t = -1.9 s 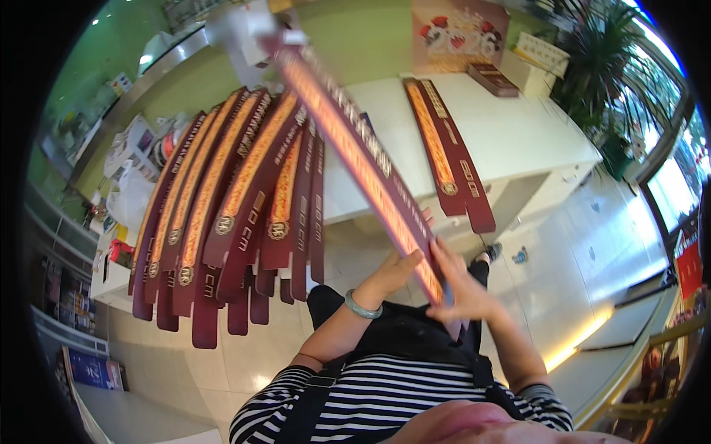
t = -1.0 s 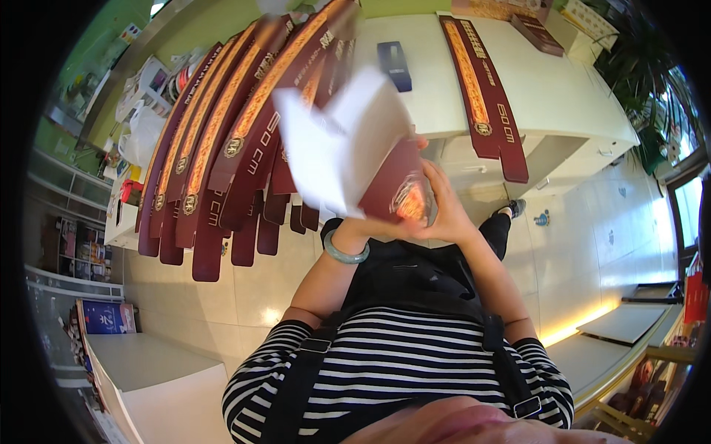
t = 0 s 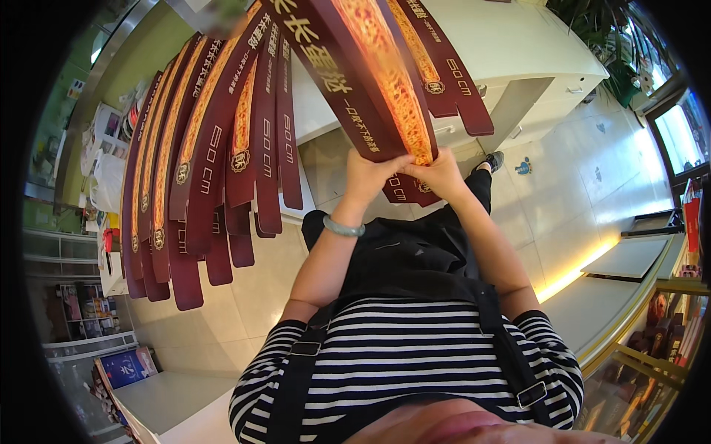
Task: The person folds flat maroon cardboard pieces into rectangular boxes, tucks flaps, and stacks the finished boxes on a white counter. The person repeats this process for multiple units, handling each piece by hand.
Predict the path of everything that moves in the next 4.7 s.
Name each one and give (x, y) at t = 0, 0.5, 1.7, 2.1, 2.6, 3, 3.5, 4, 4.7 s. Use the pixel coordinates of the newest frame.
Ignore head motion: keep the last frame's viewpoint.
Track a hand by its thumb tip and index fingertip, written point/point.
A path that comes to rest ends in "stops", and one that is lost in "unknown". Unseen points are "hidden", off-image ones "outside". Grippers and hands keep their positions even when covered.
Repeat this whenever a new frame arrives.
long maroon cardboard box: (361, 83) (365, 139) (380, 126) (392, 131) (411, 154) (409, 166) (401, 164) (401, 154) (370, 183)
left hand: (410, 156)/(398, 132) (371, 147)/(353, 110) (406, 161)/(382, 90) (388, 145)/(348, 86) (418, 201)/(388, 128) (415, 194)/(389, 166) (415, 198)/(372, 112) (410, 191)/(368, 111) (379, 214)/(353, 179)
right hand: (398, 168)/(400, 156) (393, 190)/(395, 162) (385, 195)/(414, 119) (387, 192)/(415, 121) (413, 202)/(437, 128) (409, 185)/(429, 166) (403, 183)/(387, 147) (411, 162)/(389, 145) (344, 44)/(355, 43)

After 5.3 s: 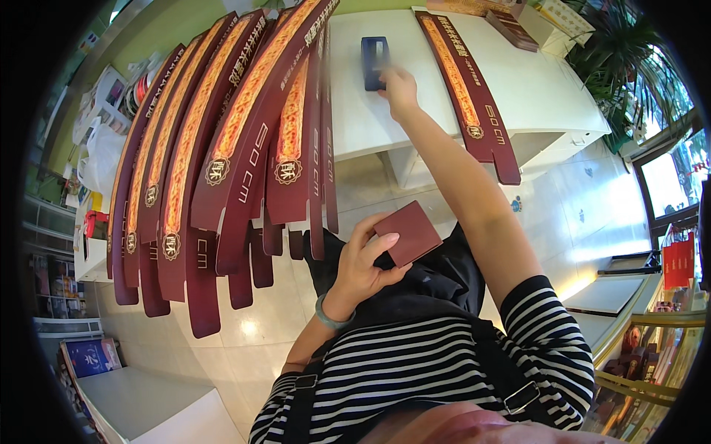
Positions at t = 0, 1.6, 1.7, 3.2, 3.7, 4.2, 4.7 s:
long maroon cardboard box: (408, 233) (444, 189) (448, 188) (273, 92) (156, 133) stops
long maroon cardboard box: (467, 87) (467, 87) (467, 87) (467, 87) (461, 79) (501, 99) (395, 128)
left hand: (412, 263)/(399, 232) (454, 213)/(465, 183) (454, 214)/(464, 183) (289, 269)/(229, 160) (147, 124)/(131, 54) (481, 243)/(472, 179) (464, 221)/(436, 120)
right hand: (379, 72)/(378, 72) (469, 186)/(464, 207) (472, 188)/(465, 208) (486, 83)/(475, 55) (449, 112)/(479, 88) (516, 155)/(508, 111) (425, 238)/(446, 161)

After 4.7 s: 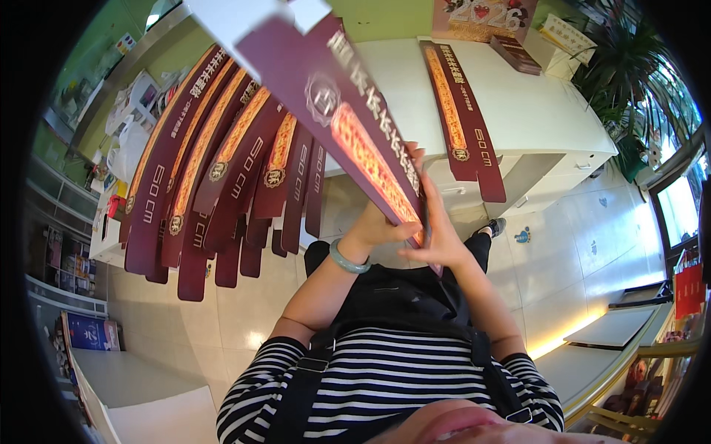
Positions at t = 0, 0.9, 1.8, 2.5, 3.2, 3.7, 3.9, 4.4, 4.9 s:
long maroon cardboard box: (367, 144) (359, 157) (371, 161) (402, 226) (434, 206) (420, 203) (415, 201) (371, 184) (368, 233)
left hand: (419, 225)/(399, 135) (330, 143)/(348, 110) (390, 150)/(379, 130) (408, 247)/(409, 188) (431, 232)/(417, 183) (427, 231)/(410, 160) (425, 226)/(409, 161) (384, 216)/(376, 187) (380, 267)/(373, 245)
right hand: (403, 250)/(422, 177) (401, 248)/(421, 190) (412, 239)/(416, 230) (419, 264)/(457, 191) (433, 236)/(458, 194) (427, 208)/(420, 184) (426, 208)/(417, 186) (401, 202)/(386, 183) (378, 89)/(378, 93)

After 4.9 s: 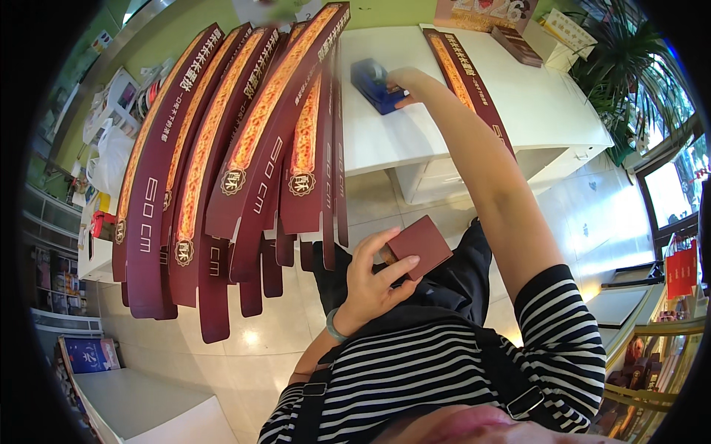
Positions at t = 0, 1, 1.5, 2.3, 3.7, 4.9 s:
long maroon cardboard box: (417, 248) (434, 185) (451, 190) (542, 213) (189, 138) (189, 138)
long maroon cardboard box: (467, 83) (467, 83) (467, 83) (467, 83) (400, 127) (358, 147)
left hand: (416, 275)/(414, 255) (434, 206)/(433, 179) (446, 214)/(454, 193) (492, 251)/(493, 178) (463, 182)/(466, 129) (397, 167)/(380, 126)
right hand: (383, 80)/(382, 84) (465, 187)/(466, 151) (453, 186)/(460, 168) (560, 188)/(535, 159) (457, 281)/(467, 221) (418, 243)/(431, 187)

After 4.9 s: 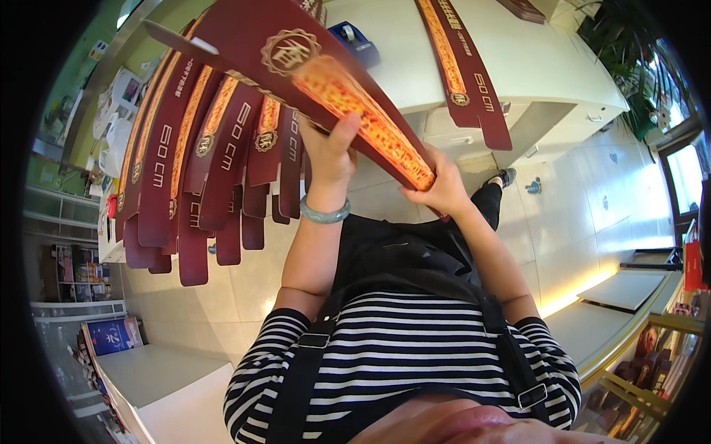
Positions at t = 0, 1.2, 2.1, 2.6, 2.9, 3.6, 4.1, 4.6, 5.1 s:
long maroon cardboard box: (344, 105) (381, 125) (439, 162) (453, 170) (451, 169) (450, 159) (430, 145) (397, 209) (397, 204)
left hand: (344, 111)/(338, 78) (397, 131)/(382, 116) (444, 184)/(408, 121) (442, 213)/(439, 147) (445, 203)/(440, 156) (442, 193)/(426, 125) (428, 174)/(417, 128) (402, 240)/(389, 212) (397, 237)/(383, 207)
right hand: (401, 197)/(414, 139) (392, 189)/(429, 124) (415, 198)/(458, 129) (445, 208)/(460, 162) (457, 191)/(468, 173) (450, 173)/(440, 144) (441, 172)/(425, 145) (363, 36)/(369, 42) (378, 58)/(378, 59)

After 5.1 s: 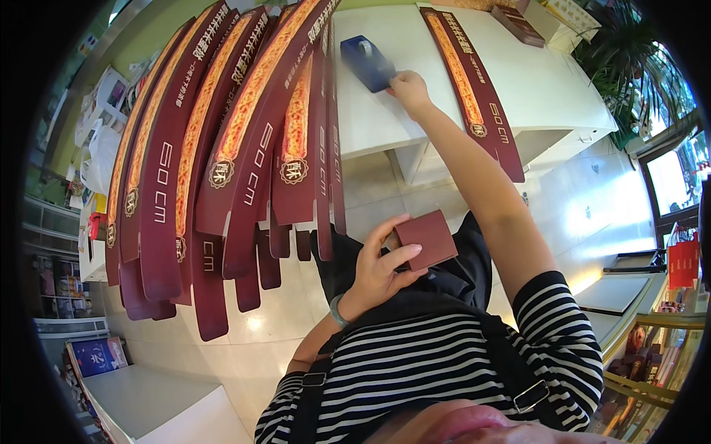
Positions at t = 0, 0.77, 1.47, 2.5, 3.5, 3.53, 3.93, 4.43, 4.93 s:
long maroon cardboard box: (424, 240) (455, 164) (480, 179) (183, 121) (215, 121) stops
long maroon cardboard box: (471, 87) (471, 87) (471, 87) (471, 87) (483, 83) (484, 83) (504, 136) (502, 202) (406, 173)
left hand: (424, 271)/(416, 245) (457, 189)/(454, 161) (483, 216)/(472, 169) (181, 125)/(153, 88) (438, 262)/(448, 235) (444, 248)/(453, 225) (465, 170)/(463, 131) (404, 241)/(375, 117) (412, 205)/(384, 152)
right hand: (385, 79)/(383, 79) (471, 173)/(475, 144) (464, 206)/(476, 160) (286, 109)/(316, 92) (454, 104)/(485, 85) (455, 100)/(484, 83) (470, 227)/(485, 163) (411, 236)/(427, 147) (401, 224)/(410, 166)

